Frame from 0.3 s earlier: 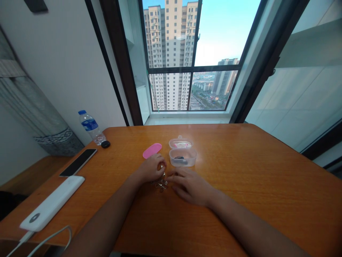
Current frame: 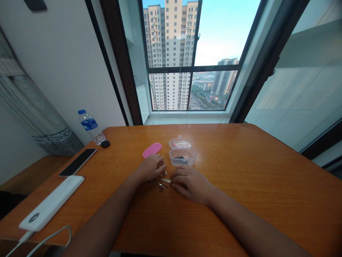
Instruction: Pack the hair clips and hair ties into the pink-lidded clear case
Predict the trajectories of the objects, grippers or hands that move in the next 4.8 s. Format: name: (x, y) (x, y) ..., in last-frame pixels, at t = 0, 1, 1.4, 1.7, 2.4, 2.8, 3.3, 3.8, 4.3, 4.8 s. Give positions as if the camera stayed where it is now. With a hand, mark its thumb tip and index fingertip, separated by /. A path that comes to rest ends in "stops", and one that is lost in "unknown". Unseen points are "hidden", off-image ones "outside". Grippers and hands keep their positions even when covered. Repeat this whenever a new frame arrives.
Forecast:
cream and gold hair clip: (167, 181) (175, 170) (186, 166) (186, 165) (188, 167) (186, 163) (184, 166) (183, 166) (195, 156) (190, 156)
small gold hair clip: (164, 171) (172, 161) (176, 158) (175, 160) (177, 163) (176, 163) (177, 163) (178, 167) (193, 155) (189, 156)
left hand: (164, 167)/(163, 167) (170, 165)/(170, 163) (178, 167)/(175, 159) (179, 168)/(174, 160) (180, 169)/(179, 161) (179, 168)/(177, 156) (181, 171)/(179, 158) (181, 172)/(180, 156) (173, 161)/(172, 151) (168, 157)/(169, 152)
right hand: (176, 186)/(170, 186) (182, 171)/(177, 165) (185, 162)/(183, 156) (185, 162)/(184, 155) (184, 167)/(184, 159) (185, 164)/(184, 155) (184, 165)/(185, 160) (180, 170)/(180, 161) (191, 157)/(189, 152) (187, 156)/(188, 149)

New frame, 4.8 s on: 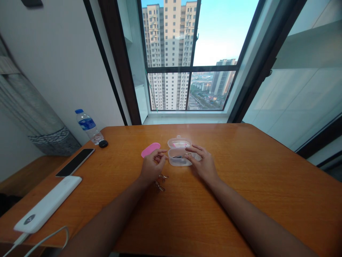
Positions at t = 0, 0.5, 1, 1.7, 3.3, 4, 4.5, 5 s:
gold metal hair clip: (164, 176) (164, 176) (164, 175) (163, 172) (165, 153) (170, 158) (171, 159) (171, 162)
long gold hair clip: (159, 186) (159, 186) (159, 185) (168, 186) (189, 157) (184, 159) (184, 161) (184, 163)
left hand: (166, 157)/(167, 152) (161, 175)/(162, 172) (160, 178)/(161, 173) (161, 174)/(158, 174) (167, 154)/(168, 160) (172, 159)/(176, 163) (175, 162)/(178, 163) (177, 167)/(176, 162)
right hand: (186, 155)/(187, 149) (187, 161)/(183, 158) (165, 206)/(159, 193) (172, 190)/(172, 185) (190, 157)/(186, 154) (188, 161)/(184, 158) stops

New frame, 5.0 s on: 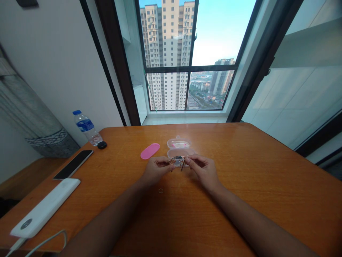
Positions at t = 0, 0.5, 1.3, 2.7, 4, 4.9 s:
long gold hair clip: (183, 163) (180, 167) (178, 168) (186, 158) stops
left hand: (176, 167)/(176, 163) (177, 170)/(176, 163) (179, 174)/(179, 164) (160, 163)/(163, 162) (149, 181)/(148, 181) (151, 156)/(148, 146)
right hand: (186, 160)/(184, 159) (183, 163)/(181, 161) (180, 169)/(178, 166) (181, 172)/(175, 170) (176, 187)/(171, 189) (177, 184)/(171, 186)

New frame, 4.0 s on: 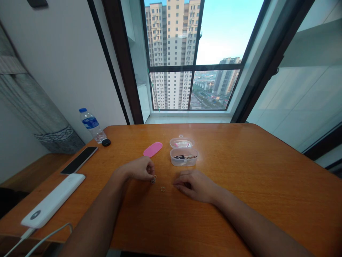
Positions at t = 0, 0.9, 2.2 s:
pink oval lid: (153, 149) (154, 149) (184, 151)
left hand: (152, 179)/(151, 179) (154, 155)/(151, 144) (171, 163)/(173, 148)
right hand: (179, 186)/(174, 188) (180, 184)/(174, 185) (190, 157)/(187, 149)

